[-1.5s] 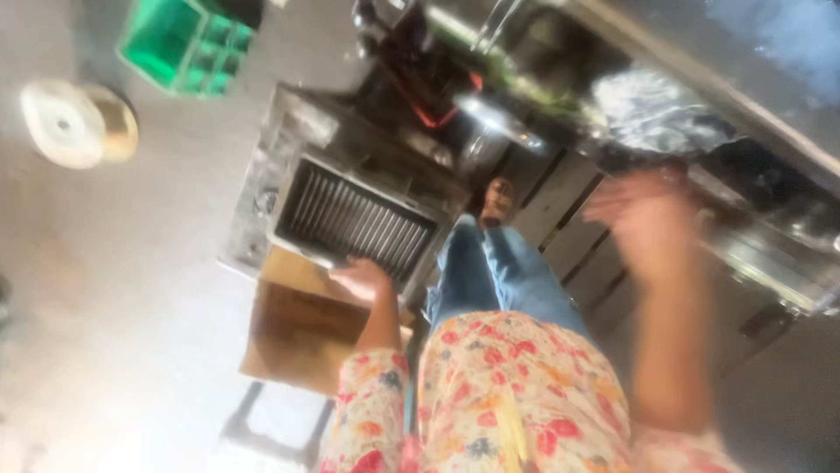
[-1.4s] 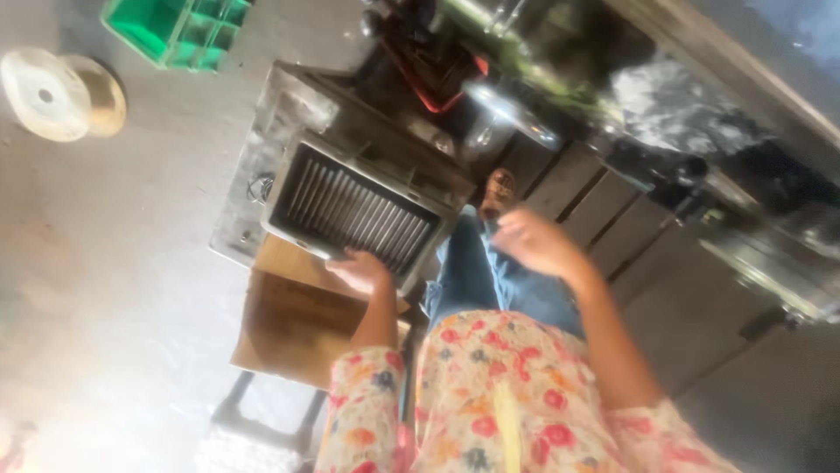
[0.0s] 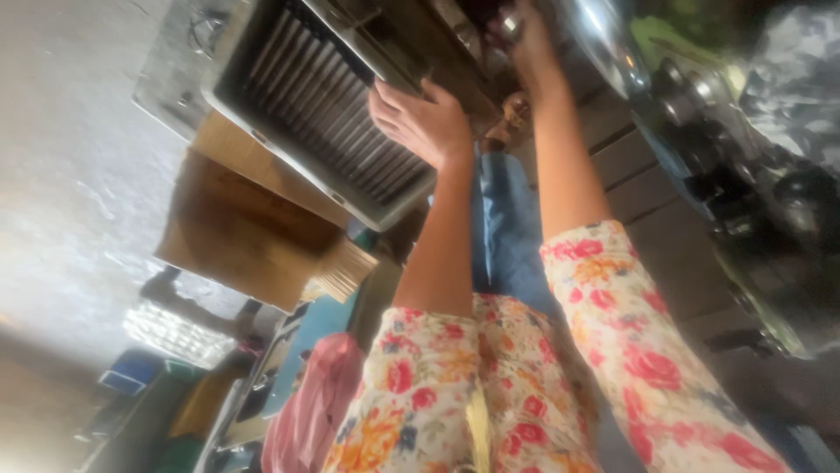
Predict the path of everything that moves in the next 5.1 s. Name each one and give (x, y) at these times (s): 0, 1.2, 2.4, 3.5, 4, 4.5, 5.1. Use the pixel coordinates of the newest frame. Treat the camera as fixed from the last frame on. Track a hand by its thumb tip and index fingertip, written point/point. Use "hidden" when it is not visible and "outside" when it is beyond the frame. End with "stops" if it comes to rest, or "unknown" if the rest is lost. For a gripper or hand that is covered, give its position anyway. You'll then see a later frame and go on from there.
small chrome handwheel with crank handle: (604, 33) (564, 29) (563, 20) (573, 32) (568, 28) (561, 14) (556, 14)
left hand: (425, 85)/(373, 82) (402, 84)/(352, 79) (403, 73)/(349, 64) (412, 88)/(358, 78) (411, 70)/(357, 67) (408, 56)/(355, 55) (404, 58)/(358, 57)
right hand: outside (578, 37)/(548, 49) (570, 43)/(544, 57) (562, 36)/(538, 56) (541, 7)/(532, 16) outside outside

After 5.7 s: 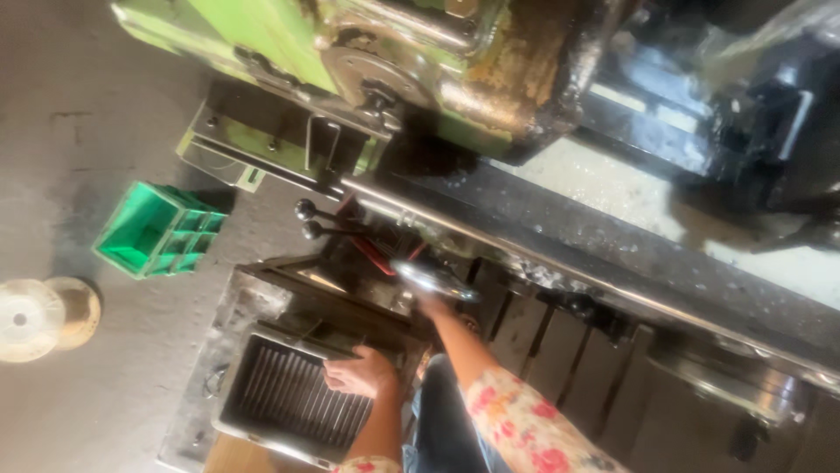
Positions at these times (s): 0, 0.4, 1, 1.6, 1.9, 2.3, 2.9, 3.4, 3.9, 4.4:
right hand: (402, 272)/(408, 273) (403, 285)/(400, 279) (400, 290)/(394, 298) (429, 288)/(414, 300) (406, 261)/(403, 269) (391, 280)/(381, 281) (411, 283)/(394, 293) (426, 297)/(420, 308) (443, 293)/(439, 298) (414, 283)/(412, 285)

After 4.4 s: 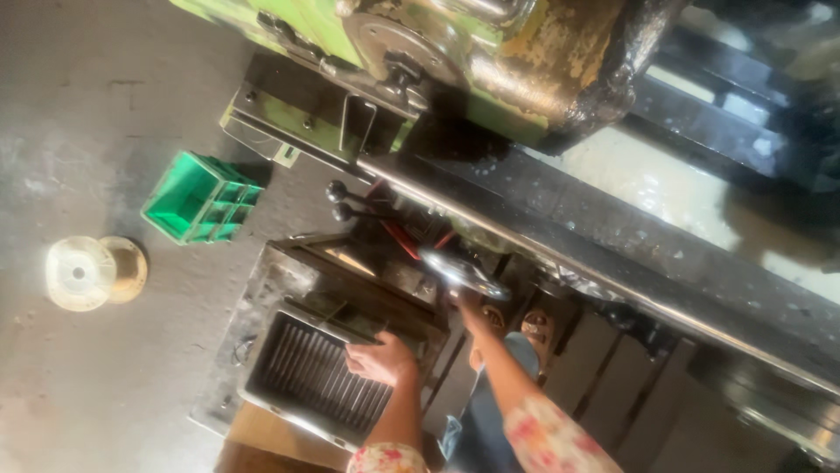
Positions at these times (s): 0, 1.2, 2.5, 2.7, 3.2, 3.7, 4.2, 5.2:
right hand: (443, 270)/(441, 272) (422, 262)/(423, 272) (469, 279)/(459, 283) (437, 280)/(429, 292) (462, 293)/(453, 295) (479, 295)/(462, 296) (462, 278)/(461, 275) (413, 253)/(414, 261)

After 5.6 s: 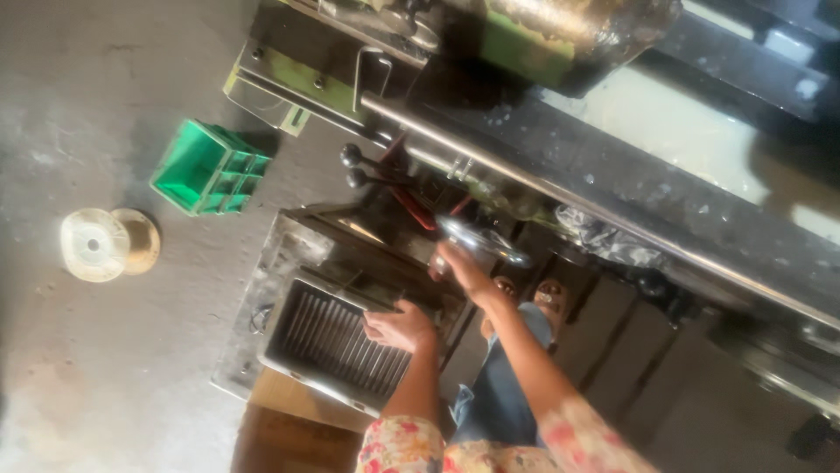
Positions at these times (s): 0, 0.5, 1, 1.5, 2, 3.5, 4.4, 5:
right hand: (439, 240)/(434, 255) (466, 248)/(456, 263) (497, 258)/(482, 262) (497, 259)/(486, 267) (486, 248)/(477, 258) (443, 242)/(433, 249) (473, 244)/(465, 252) (463, 239)/(463, 245)

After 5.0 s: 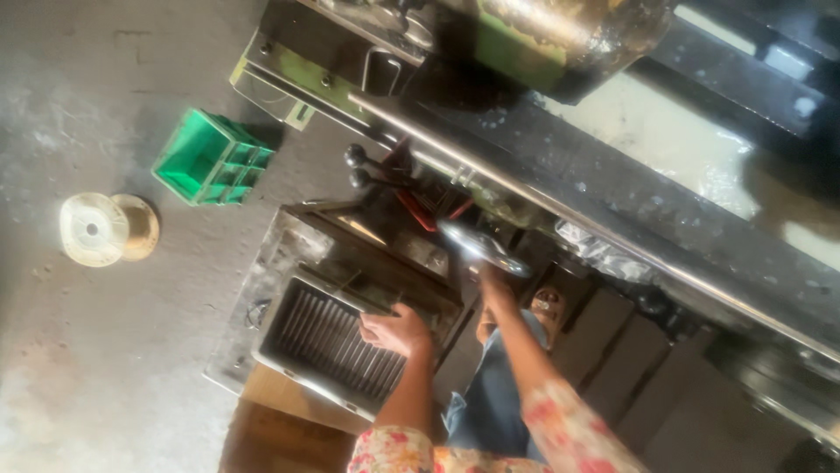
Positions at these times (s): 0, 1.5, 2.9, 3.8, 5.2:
large steel handwheel with dial: (785, 384) (785, 384) (792, 424) hidden (809, 408)
left hand: (394, 306)/(359, 312) (387, 299)/(352, 305) (356, 304)/(332, 300) (354, 294)/(324, 302) (400, 311)/(377, 320)
right hand: (463, 240)/(463, 246) outside (750, 419)/(758, 418) (766, 422)/(775, 416) (496, 275)/(491, 292)

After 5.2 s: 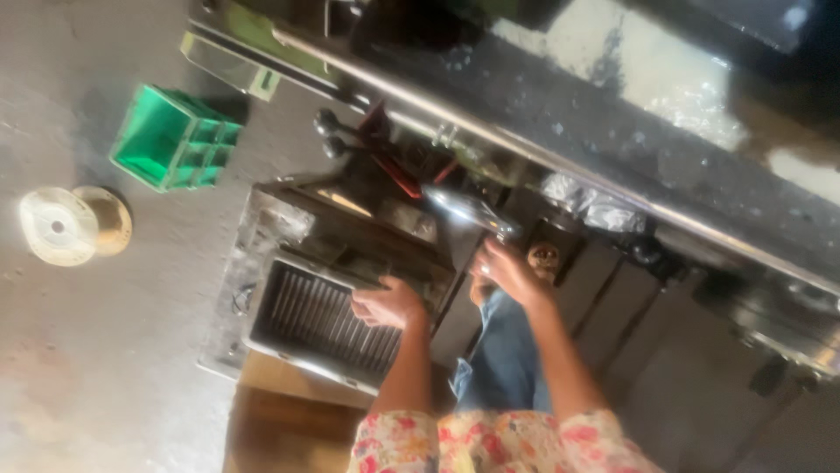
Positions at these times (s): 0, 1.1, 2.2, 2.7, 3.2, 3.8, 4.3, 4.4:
right hand: (476, 231)/(472, 249) (477, 226)/(470, 241) (481, 222)/(469, 231) (479, 222)/(473, 228) (480, 224)/(475, 228) (478, 221)/(467, 231) (476, 230)/(464, 236) (452, 214)/(445, 218)

